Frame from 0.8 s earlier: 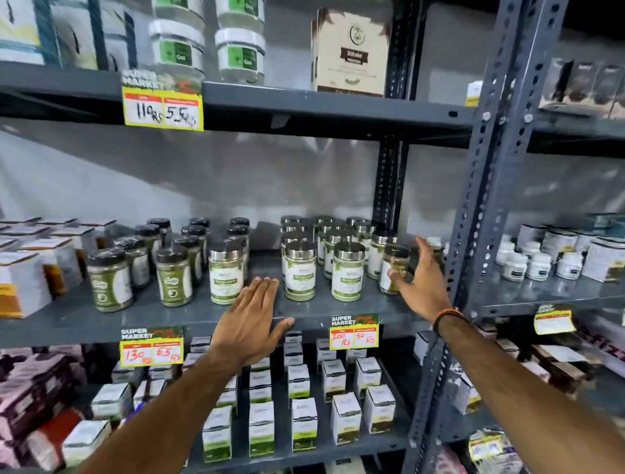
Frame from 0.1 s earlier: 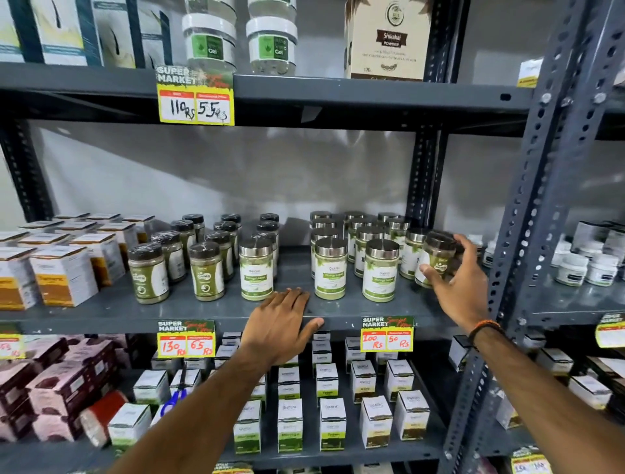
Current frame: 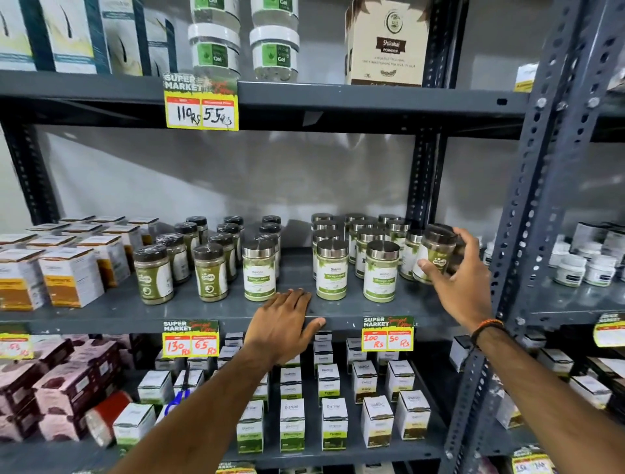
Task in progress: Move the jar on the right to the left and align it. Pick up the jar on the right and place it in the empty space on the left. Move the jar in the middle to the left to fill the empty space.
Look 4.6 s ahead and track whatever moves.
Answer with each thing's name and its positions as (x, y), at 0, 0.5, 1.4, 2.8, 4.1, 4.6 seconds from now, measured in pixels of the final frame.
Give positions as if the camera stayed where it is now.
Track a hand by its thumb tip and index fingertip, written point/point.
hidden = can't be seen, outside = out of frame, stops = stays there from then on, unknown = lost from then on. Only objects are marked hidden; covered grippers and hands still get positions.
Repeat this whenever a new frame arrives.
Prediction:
green jar with black lid: (436, 254) (316, 237) (223, 282) stops
white-labelled jar with silver lid: (259, 270) (259, 270) (259, 270) (269, 260) (438, 273) (437, 270)
left hand: (322, 317)/(307, 292) (259, 278)/(245, 243) (145, 318)/(133, 296) (137, 302)/(119, 276) (322, 305)/(306, 287) (322, 309)/(305, 286)
right hand: (421, 263)/(455, 229) (301, 250)/(332, 202) (206, 297)/(235, 250) (263, 274)/(282, 230) (436, 289)/(452, 246) (417, 294)/(443, 280)

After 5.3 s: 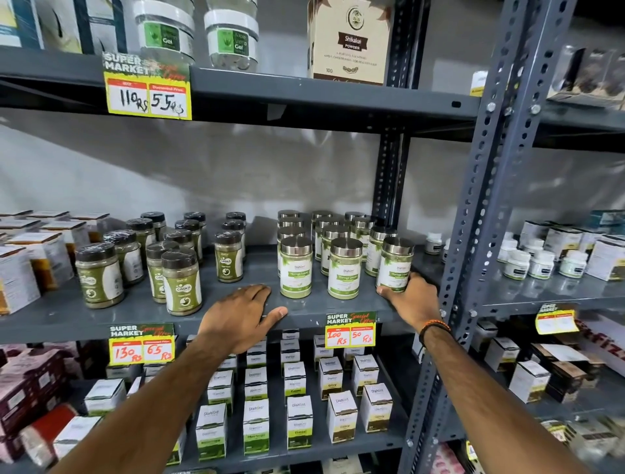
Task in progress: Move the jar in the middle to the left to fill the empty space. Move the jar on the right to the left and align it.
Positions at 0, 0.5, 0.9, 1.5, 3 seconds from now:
green jar with black lid: (183, 282) (183, 282) (183, 282) (183, 282) (223, 268)
left hand: (284, 307)/(268, 286) (285, 307)/(269, 284) (271, 277)/(252, 236) (72, 284)/(46, 249) (85, 321)/(71, 299)
right hand: (380, 290)/(395, 279) (375, 291)/(401, 282) (301, 278)/(330, 243) (161, 302)/(208, 262) (200, 295)/(226, 288)

